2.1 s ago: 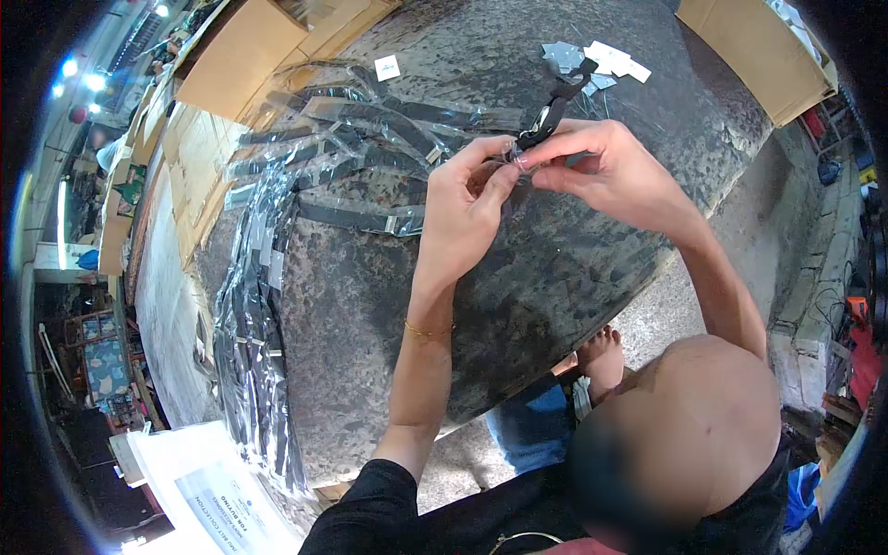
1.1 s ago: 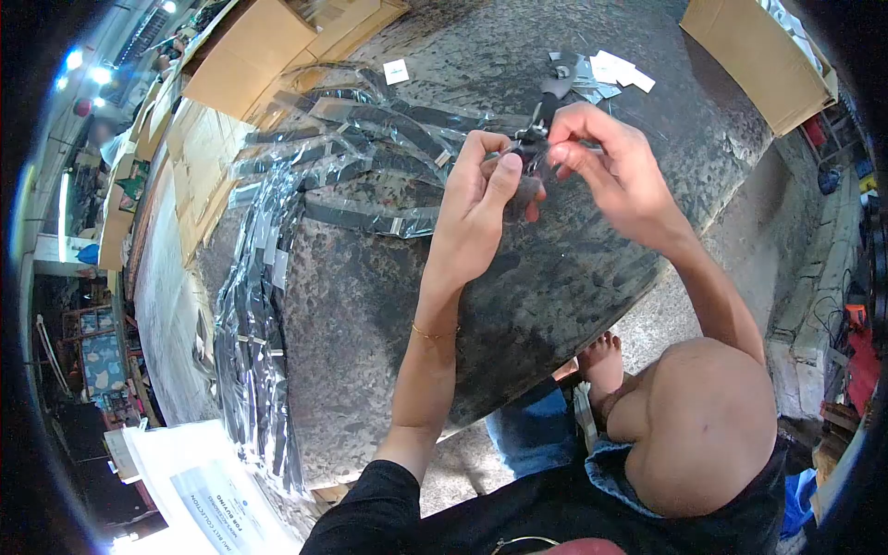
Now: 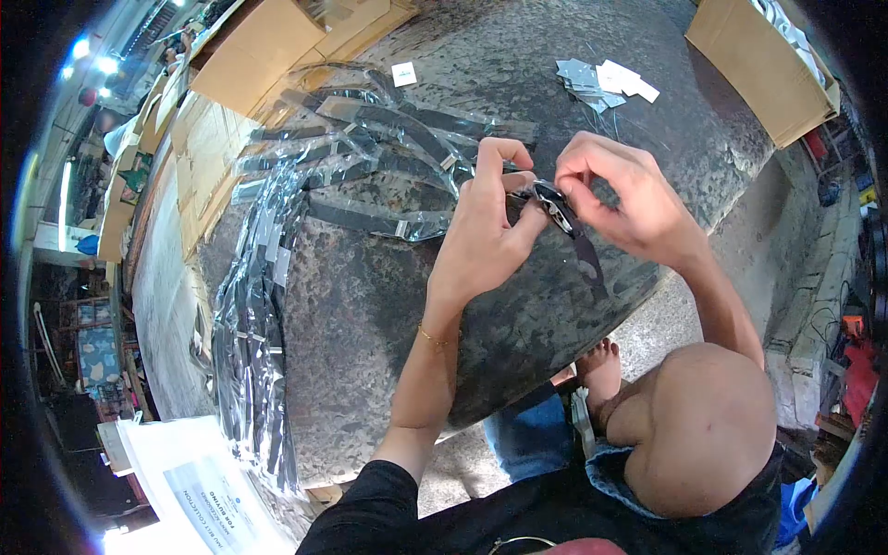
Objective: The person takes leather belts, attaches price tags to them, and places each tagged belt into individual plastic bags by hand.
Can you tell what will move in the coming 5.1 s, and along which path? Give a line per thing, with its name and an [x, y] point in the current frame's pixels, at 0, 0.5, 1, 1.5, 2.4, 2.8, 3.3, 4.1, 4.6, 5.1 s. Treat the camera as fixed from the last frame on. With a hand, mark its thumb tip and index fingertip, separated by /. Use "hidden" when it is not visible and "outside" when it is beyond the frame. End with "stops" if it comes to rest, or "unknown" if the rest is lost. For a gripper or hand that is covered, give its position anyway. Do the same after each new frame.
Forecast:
black belt in clear plastic sleeve: [547, 203] [556, 209] [546, 205] [560, 224] [545, 205] [547, 204] [542, 186] [545, 174] [561, 167] [543, 184]
left hand: [542, 203]/[519, 167] [538, 211]/[542, 177] [545, 214]/[536, 184] [551, 229]/[547, 180] [547, 219]/[531, 203] [553, 212]/[539, 205] [558, 211]/[542, 178] [553, 196]/[544, 201] [529, 212]/[518, 198] [545, 203]/[556, 199]
right hand: [569, 185]/[567, 176] [575, 186]/[575, 186] [565, 187]/[552, 165] [583, 206]/[574, 194] [602, 196]/[585, 177] [590, 217]/[578, 195] [586, 202]/[582, 191] [591, 180]/[594, 154] [674, 96]/[668, 93] [594, 185]/[599, 156]

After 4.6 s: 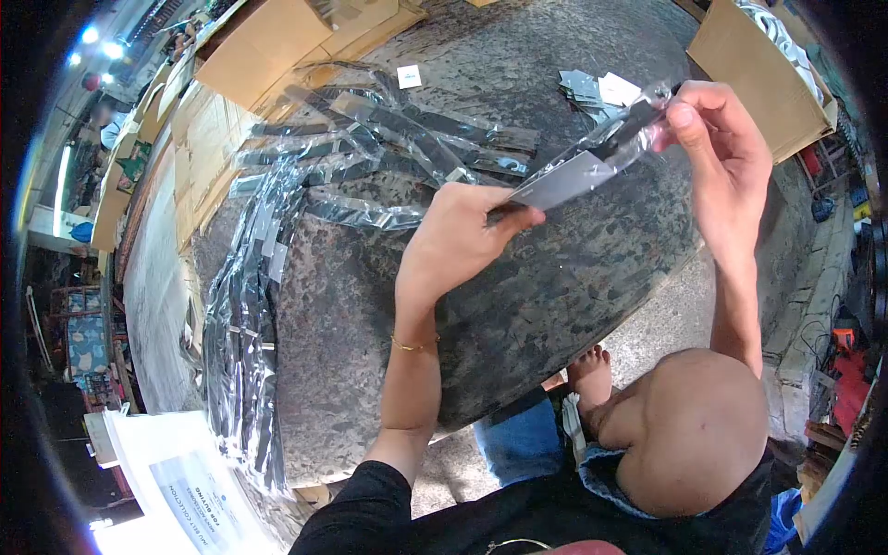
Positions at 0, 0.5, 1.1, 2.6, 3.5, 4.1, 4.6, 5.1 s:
black belt in clear plastic sleeve: [566, 172] [549, 188] [557, 200] [553, 176] [564, 170] [573, 185] [567, 194] [563, 128]
left hand: [531, 216]/[521, 202] [548, 207]/[559, 203] [557, 217]/[556, 214] [541, 197]/[544, 201] [564, 199]/[551, 197] [569, 214]/[558, 201] [546, 229]/[549, 210] [522, 199]/[513, 181]
right hand: [677, 109]/[671, 107] [599, 190]/[604, 162] [589, 203]/[594, 185] [610, 149]/[620, 104] [608, 140]/[616, 123] [603, 154]/[598, 144] [613, 155]/[587, 140] [697, 39]/[684, 9]

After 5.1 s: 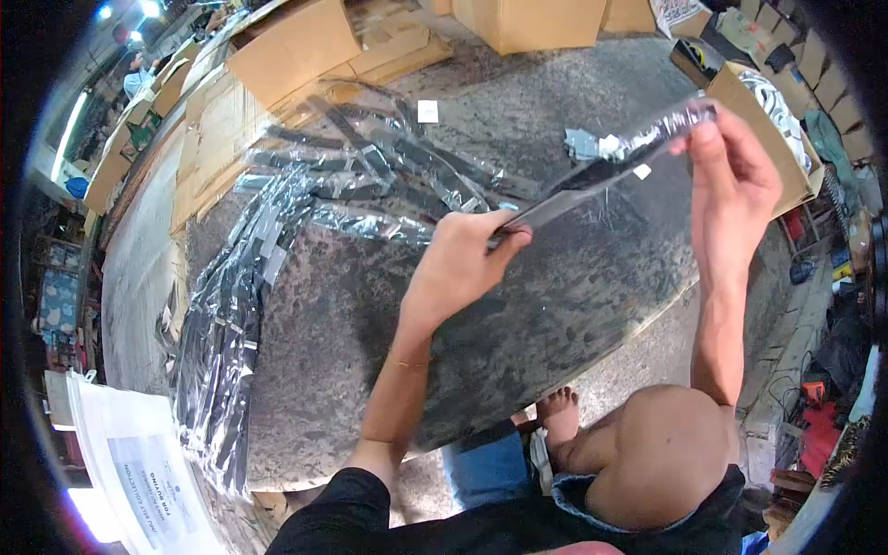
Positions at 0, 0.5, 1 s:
black belt in clear plastic sleeve: [572, 186] [513, 200] [544, 197]
left hand: [524, 241]/[519, 225] [518, 228]/[529, 217] [541, 250]/[533, 252]
right hand: [691, 126]/[686, 100] [571, 141]/[560, 105] [607, 61]/[575, 94]

